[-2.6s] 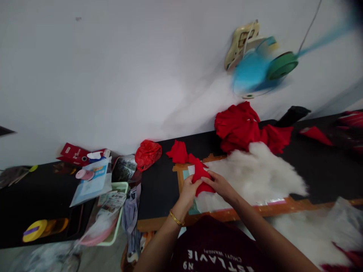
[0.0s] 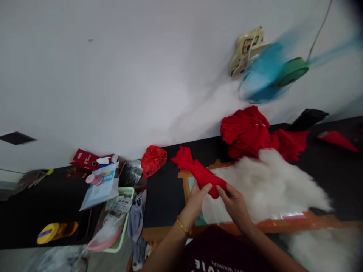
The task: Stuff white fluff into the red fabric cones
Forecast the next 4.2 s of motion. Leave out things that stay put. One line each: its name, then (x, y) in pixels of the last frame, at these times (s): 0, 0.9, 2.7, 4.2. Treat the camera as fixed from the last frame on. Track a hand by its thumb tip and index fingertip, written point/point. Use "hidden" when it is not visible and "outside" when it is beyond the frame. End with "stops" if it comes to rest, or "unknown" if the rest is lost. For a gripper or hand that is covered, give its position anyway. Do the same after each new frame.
stuffed red fabric cone: (209, 180) (200, 183) (214, 196) (361, 155)
left hand: (211, 185)/(207, 175) (198, 177)/(196, 177) (223, 199)/(222, 193) (211, 204)/(207, 206)
right hand: (216, 186)/(212, 186) (212, 196)/(208, 193) (222, 187)/(215, 192) (230, 179)/(226, 175)

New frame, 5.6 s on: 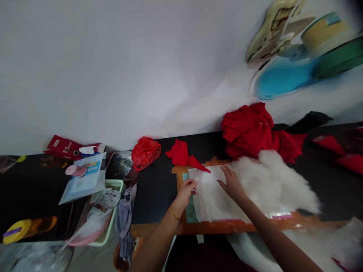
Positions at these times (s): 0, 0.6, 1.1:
flat red fabric cone: (197, 164) (199, 165) (204, 173)
left hand: (199, 181)/(196, 184) (191, 167)/(197, 160) (201, 169)/(202, 164)
right hand: (218, 181)/(218, 171) (227, 192)/(226, 191) (224, 203)/(224, 203)

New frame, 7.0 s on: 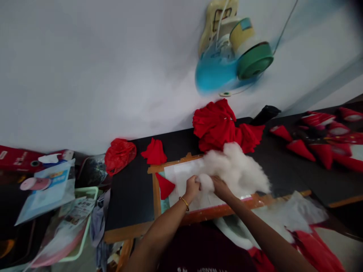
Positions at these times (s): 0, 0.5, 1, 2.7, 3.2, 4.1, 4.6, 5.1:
tuft of white fluff: (205, 183) (190, 181) (198, 182) (179, 180) (184, 182) (182, 181) (181, 180) (182, 185)
left hand: (201, 183)/(199, 181) (177, 181)/(174, 177) unknown
right hand: (210, 189)/(205, 178) (211, 180)/(206, 171) (210, 182)/(206, 181) (189, 180)/(187, 182) (192, 176)/(190, 177) (188, 179)/(188, 172) (187, 175)/(185, 173) unknown

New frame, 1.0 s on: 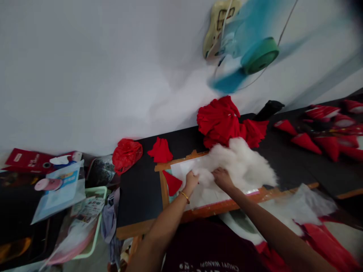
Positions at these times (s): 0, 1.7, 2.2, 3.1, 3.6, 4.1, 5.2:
tuft of white fluff: (205, 178) (187, 176) (192, 177) (191, 176) (189, 175) (191, 180) (190, 178)
right hand: (217, 177)/(213, 176) (197, 175)/(195, 177) (200, 171)/(198, 172) (196, 174)/(196, 168) (195, 170)/(193, 169) unknown

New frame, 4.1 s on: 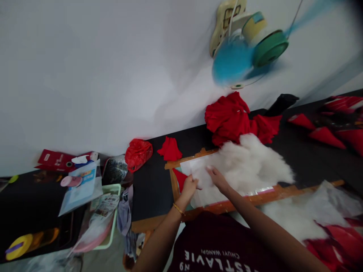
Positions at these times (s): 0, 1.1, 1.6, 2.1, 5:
tuft of white fluff: (201, 176) (201, 174) (208, 183) (204, 174) (202, 186)
left hand: (200, 179)/(200, 178) (206, 178)/(202, 171) (206, 178)/(208, 175) (208, 178)/(205, 174) (205, 179)/(201, 173)

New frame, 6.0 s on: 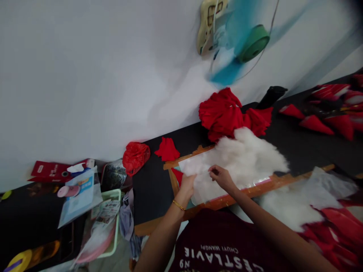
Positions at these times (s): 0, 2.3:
left hand: (201, 174)/(197, 168) (196, 168)/(199, 168)
right hand: (209, 174)/(208, 173) (209, 175)/(205, 166)

